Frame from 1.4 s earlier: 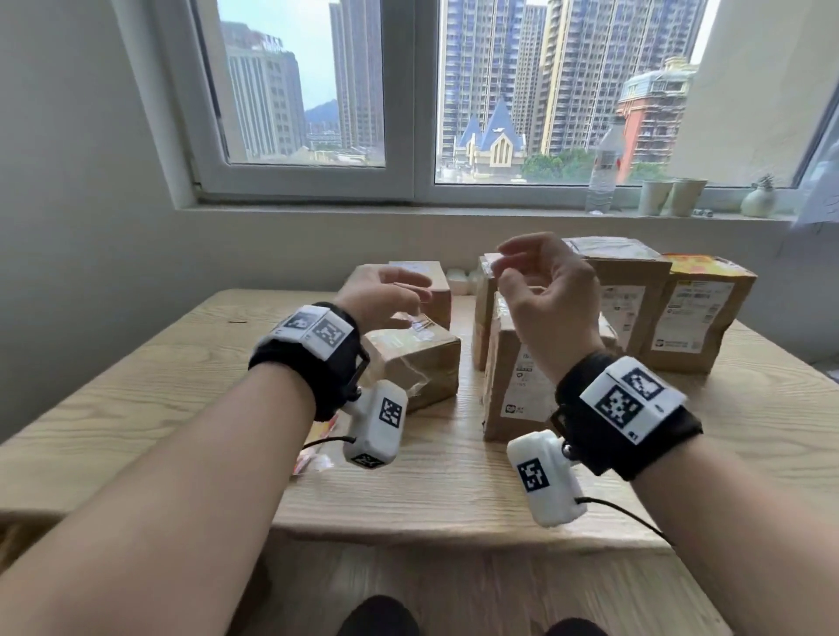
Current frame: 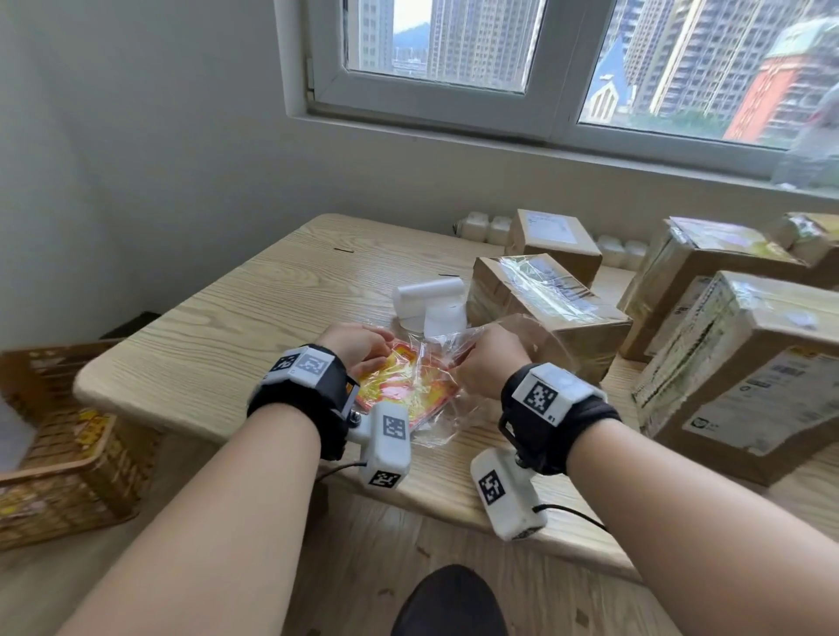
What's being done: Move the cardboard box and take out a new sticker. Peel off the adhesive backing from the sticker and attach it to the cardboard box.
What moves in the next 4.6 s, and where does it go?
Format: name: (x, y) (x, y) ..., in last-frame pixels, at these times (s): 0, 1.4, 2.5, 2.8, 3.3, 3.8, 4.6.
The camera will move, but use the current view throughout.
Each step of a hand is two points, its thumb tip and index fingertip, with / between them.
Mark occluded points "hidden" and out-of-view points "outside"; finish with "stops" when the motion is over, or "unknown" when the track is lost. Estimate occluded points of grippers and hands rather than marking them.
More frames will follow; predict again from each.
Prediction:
yellow and red fragile sticker: hidden (437, 383) (462, 378) (513, 342) (578, 281) (601, 253) (586, 227)
yellow and red fragile sticker: hidden hidden hidden (566, 427) (680, 379) (673, 363) (477, 321)
clear plastic bag: (478, 374) (475, 364) (474, 374) (516, 381) (543, 376) (530, 381) (524, 391)
plastic packet of fragile stickers: (406, 387) (423, 390) (413, 387) (432, 391) (509, 396) stops
left hand: (386, 352)/(395, 337) (401, 360)/(410, 351) (400, 360)/(407, 346) (408, 365)/(408, 353) (471, 285)/(478, 266) (579, 336)/(586, 304) (415, 314)/(403, 307)
right hand: (450, 370)/(458, 370) (492, 332)/(483, 340) (489, 327)/(491, 334) (555, 280)/(547, 279) (670, 240)/(661, 230) (692, 215)/(689, 207) (645, 224)/(669, 206)

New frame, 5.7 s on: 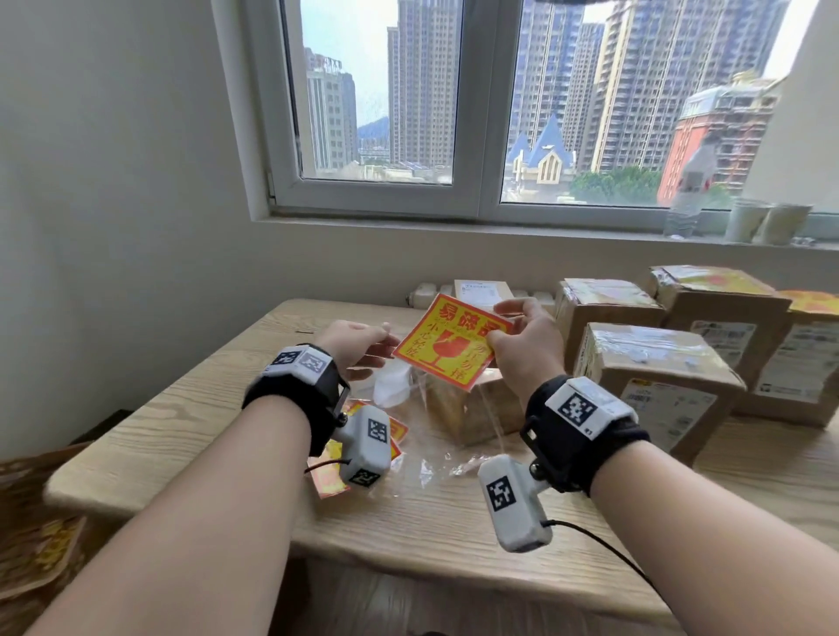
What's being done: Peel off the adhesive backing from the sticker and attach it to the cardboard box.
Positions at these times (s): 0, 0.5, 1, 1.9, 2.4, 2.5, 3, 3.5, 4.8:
yellow and red fragile sticker: (452, 341) (488, 351) (502, 355) (561, 328) (540, 346) (535, 339) (502, 306) (482, 310) (538, 282)
white sticker backing sheet: hidden hidden hidden hidden hidden hidden (518, 282) (337, 341) hidden
left hand: (389, 331)/(396, 348) (442, 302)/(446, 307) (449, 305)/(455, 313) (516, 266)/(524, 276) (509, 271)/(512, 274) (502, 277)/(505, 271) (475, 277)/(471, 274) (311, 343)/(312, 327) (461, 281)/(469, 267)
right hand: (491, 332)/(489, 310) (526, 321)/(517, 309) (535, 319)/(531, 306) (527, 266)/(526, 248) (532, 288)/(534, 288) (540, 285)/(538, 279) (548, 287)/(546, 284) (497, 279)/(508, 236) (562, 258)/(569, 246)

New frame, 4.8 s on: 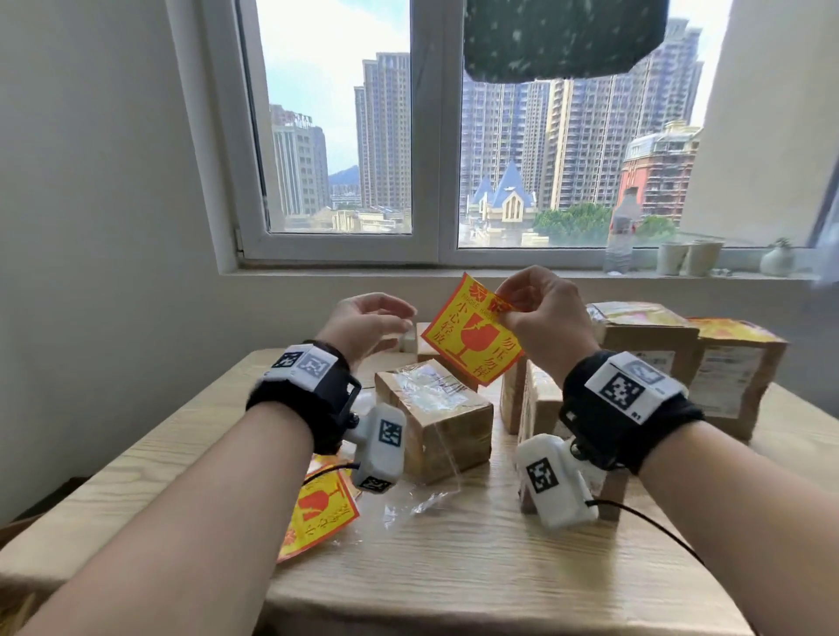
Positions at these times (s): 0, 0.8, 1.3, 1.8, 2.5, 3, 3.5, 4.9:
yellow and red fragile sticker: (473, 329) (570, 310) (575, 319) (582, 343) (588, 361) (584, 368) (580, 372) (580, 380)
tall taped cardboard box: (551, 422) (551, 422) (551, 422) (551, 422) (551, 422) (551, 422) (551, 422) (580, 438)
left hand: (409, 331)/(415, 319) (543, 322)/(529, 302) (543, 315)/(546, 304) (560, 356)/(560, 339) (564, 359)/(566, 345) (559, 369)/(558, 359) (562, 367)/(553, 360) (541, 368)/(541, 393)
right hand: (492, 307)/(496, 298) (612, 330)/(625, 320) (619, 326)/(611, 312) (629, 350)/(612, 338) (636, 367)/(610, 357) (638, 373)/(611, 362) (633, 373)/(611, 367) (581, 403)/(604, 382)

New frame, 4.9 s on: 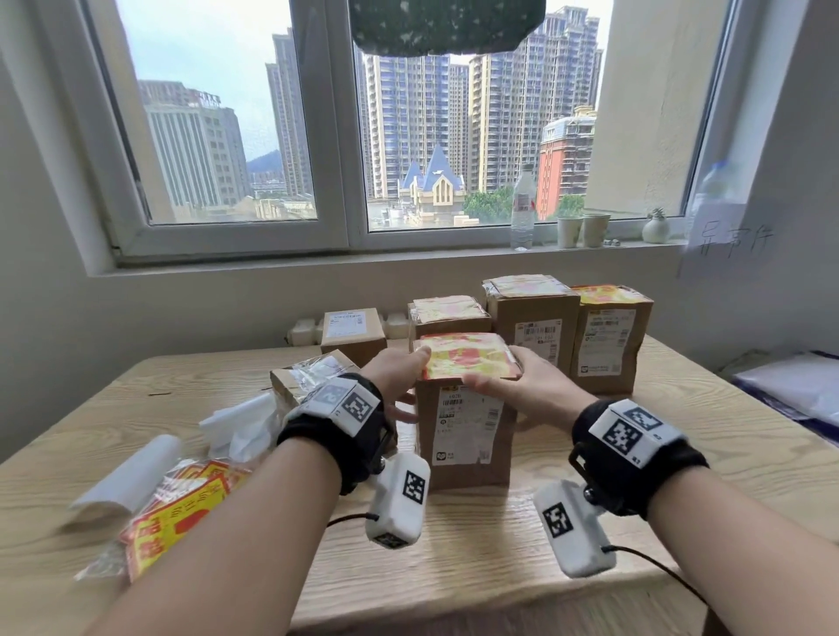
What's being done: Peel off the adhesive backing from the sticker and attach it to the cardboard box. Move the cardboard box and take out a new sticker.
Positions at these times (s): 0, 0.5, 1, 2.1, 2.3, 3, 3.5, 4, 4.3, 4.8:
yellow and red fragile sticker: (467, 357) (445, 358) (379, 355) (366, 330) stops
tall taped cardboard box: (465, 414) (458, 411) (389, 412) (373, 380) stops
small cardboard box with barcode label: (351, 334) (351, 334) (351, 334) (351, 334) (351, 334) (351, 334) (333, 282) (312, 201) (349, 231) (449, 374)
squat cardboard box with shiny tape: (312, 384) (339, 405) (285, 405) (279, 424) stops
left hand: (428, 348)/(433, 374) (371, 420)/(371, 371) (300, 418)/(312, 390) (308, 340)/(321, 335) (308, 323)/(319, 320) (313, 313)/(318, 326) (312, 283)/(314, 287) (309, 196)/(298, 203) (322, 219)/(323, 228) (365, 361)/(348, 291)
right hand: (461, 379)/(490, 356) (454, 419)/(450, 323) (384, 411)/(384, 329) (334, 335)/(354, 312) (352, 280)/(371, 292) (370, 299)/(375, 306) (350, 272)/(360, 280) (329, 173)/(356, 194) (363, 204)/(398, 215) (488, 387)/(462, 330)

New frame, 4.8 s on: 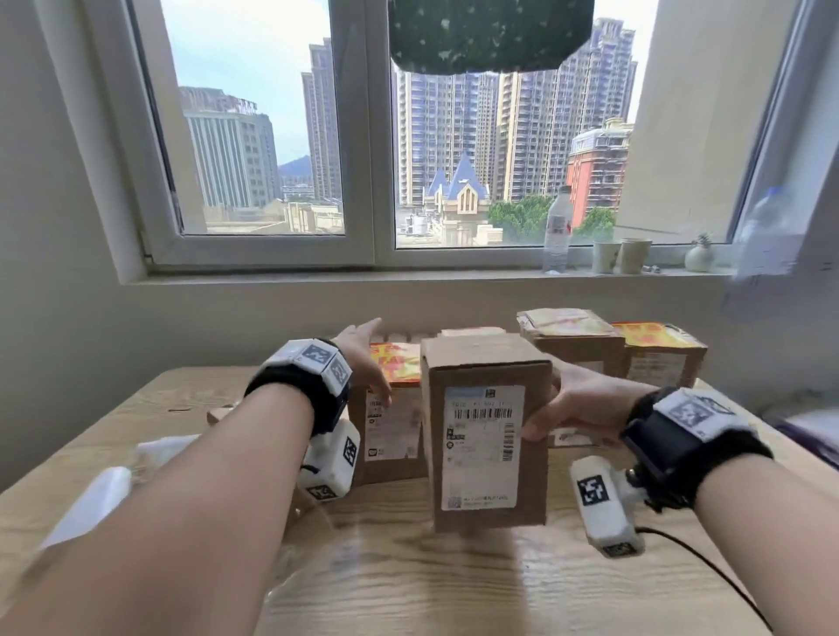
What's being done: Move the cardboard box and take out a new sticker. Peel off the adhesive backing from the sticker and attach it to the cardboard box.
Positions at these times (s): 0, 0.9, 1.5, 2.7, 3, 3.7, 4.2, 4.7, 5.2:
yellow and red fragile sticker: (397, 362) (403, 346) (387, 352) stops
yellow and red fragile sticker: (220, 562) (220, 562) (220, 562) (263, 423) (365, 365) (437, 402) (447, 399) (426, 386) (424, 383)
tall taped cardboard box: (393, 417) (397, 392) (388, 410) stops
small cardboard box with barcode label: (485, 430) (470, 441) (466, 453) stops
left hand: (392, 400)/(376, 321) (375, 374)/(372, 313) (188, 435)/(211, 414) (213, 402)/(210, 394) (277, 409)/(282, 409) (367, 391)/(374, 395) (421, 472)/(425, 460) (438, 455)/(435, 430) (399, 401)/(406, 404)
right hand: (527, 446)/(497, 373) (489, 432)/(500, 350) (288, 480)/(278, 495) (246, 416)/(243, 413) (374, 366)/(376, 362) (436, 388)/(444, 381) (466, 394)/(458, 400) (469, 392)/(446, 403) (456, 368)/(469, 405)

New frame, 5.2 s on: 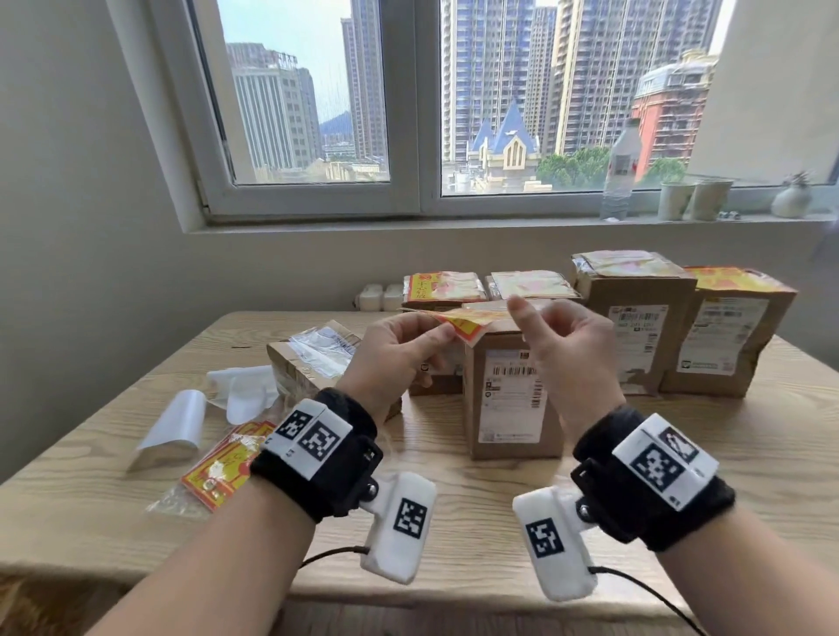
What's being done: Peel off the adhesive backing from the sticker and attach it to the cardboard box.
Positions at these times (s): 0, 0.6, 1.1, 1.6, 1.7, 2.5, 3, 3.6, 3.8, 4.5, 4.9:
yellow and red fragile sticker: (472, 321) (419, 293) (415, 294) (441, 302) (461, 318) (426, 236) (374, 239) (413, 250) (471, 230) (529, 287) (530, 280)
white sticker backing sheet: hidden hidden hidden (424, 296) (439, 310) (273, 251) (242, 384) (249, 382) (252, 381) (264, 376) (264, 376)
left hand: (449, 330)/(455, 334) (442, 313)/(450, 320) (456, 335)/(451, 328) (432, 332)/(434, 334) (412, 319)/(406, 324) (251, 275)/(250, 275) (232, 378)/(239, 378) (372, 214)/(367, 239) (432, 254)/(416, 247) (488, 300)/(488, 291) (495, 298)/(493, 280)
right hand: (510, 296)/(522, 335) (447, 338)/(445, 321) (444, 340)/(440, 321) (477, 305)/(468, 319) (490, 298)/(479, 311) (491, 231)/(477, 230) (446, 249)/(435, 249) (473, 259)/(467, 248) (525, 269)/(516, 248) (552, 295)/(552, 285) (550, 289)/(546, 283)

